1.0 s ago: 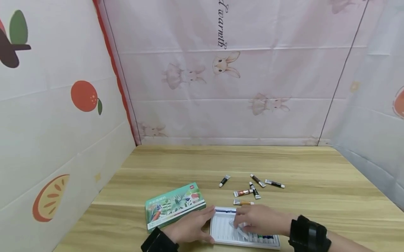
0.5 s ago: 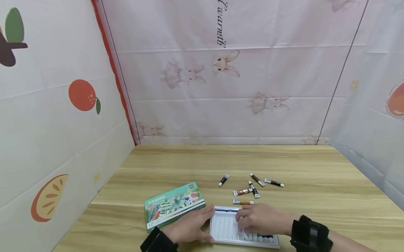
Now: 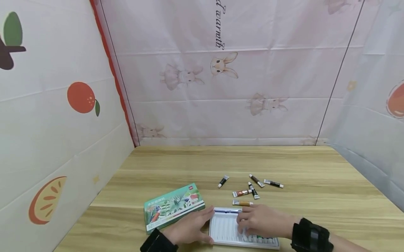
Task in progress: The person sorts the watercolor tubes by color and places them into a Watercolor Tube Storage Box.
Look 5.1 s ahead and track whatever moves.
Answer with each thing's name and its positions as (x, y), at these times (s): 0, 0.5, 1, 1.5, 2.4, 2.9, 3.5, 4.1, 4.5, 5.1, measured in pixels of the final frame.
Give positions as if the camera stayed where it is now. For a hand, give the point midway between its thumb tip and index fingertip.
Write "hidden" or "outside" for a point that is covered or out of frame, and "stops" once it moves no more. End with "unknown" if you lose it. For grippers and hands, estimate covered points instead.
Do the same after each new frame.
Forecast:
yellow ochre paint tube: (242, 203) (242, 203) (242, 203) (242, 203) (245, 202) (259, 202) (239, 225) (240, 232) stops
right hand: (239, 235) (238, 235) (238, 234) (239, 226) (245, 207) (259, 204) (235, 232) (235, 231) stops

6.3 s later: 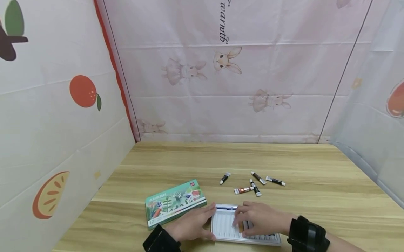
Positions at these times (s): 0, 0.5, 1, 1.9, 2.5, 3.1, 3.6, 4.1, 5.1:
red-brown paint tube: (244, 190) (244, 190) (241, 191) (248, 196) (245, 196) (236, 229) stops
right hand: (235, 231) (237, 229) (238, 198) (243, 198) (240, 199) (230, 226) stops

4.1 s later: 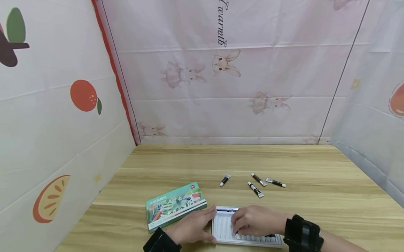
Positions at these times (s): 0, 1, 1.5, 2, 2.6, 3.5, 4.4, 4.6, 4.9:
dark brown paint tube: (259, 180) (259, 180) (258, 179) (259, 184) (260, 189) (235, 214) (233, 231) stops
right hand: (232, 233) (232, 230) (253, 181) unknown

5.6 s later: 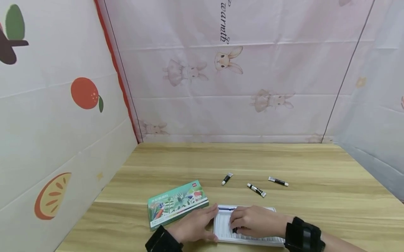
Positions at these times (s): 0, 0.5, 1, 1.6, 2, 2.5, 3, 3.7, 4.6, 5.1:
black paint tube: (278, 181) (278, 181) (276, 181) (277, 183) (278, 186) (275, 188) (274, 188) (231, 224) (230, 231) (230, 231)
right hand: (230, 230) (235, 214) (270, 181) (274, 185) (272, 189) (270, 189) (268, 190) (231, 221) (224, 230) (223, 231)

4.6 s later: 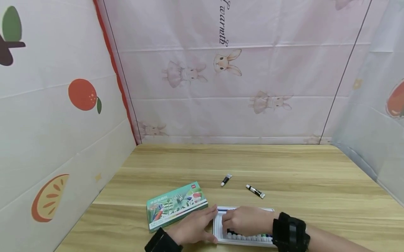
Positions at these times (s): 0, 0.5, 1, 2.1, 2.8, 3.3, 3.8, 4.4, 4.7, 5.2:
black paint tube with white lettering: (255, 191) (255, 191) (255, 191) (254, 191) (237, 206) (223, 230) (224, 229) (225, 227) stops
right hand: (223, 231) (222, 232) (224, 232) (252, 192) (232, 208) (221, 226) (218, 228) (217, 228) (219, 218) (222, 217)

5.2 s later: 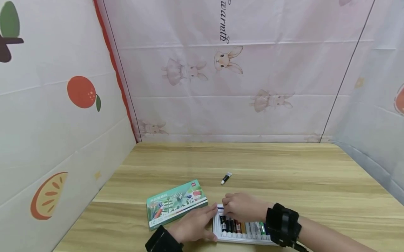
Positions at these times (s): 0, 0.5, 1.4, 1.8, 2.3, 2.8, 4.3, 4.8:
black paint tube: (227, 178) (227, 178) (227, 178) (227, 178) (227, 178) (227, 181) (219, 230) (218, 227)
right hand: (222, 216) (219, 222) (220, 225) (221, 218) (223, 177) (224, 181) (216, 224) (215, 227)

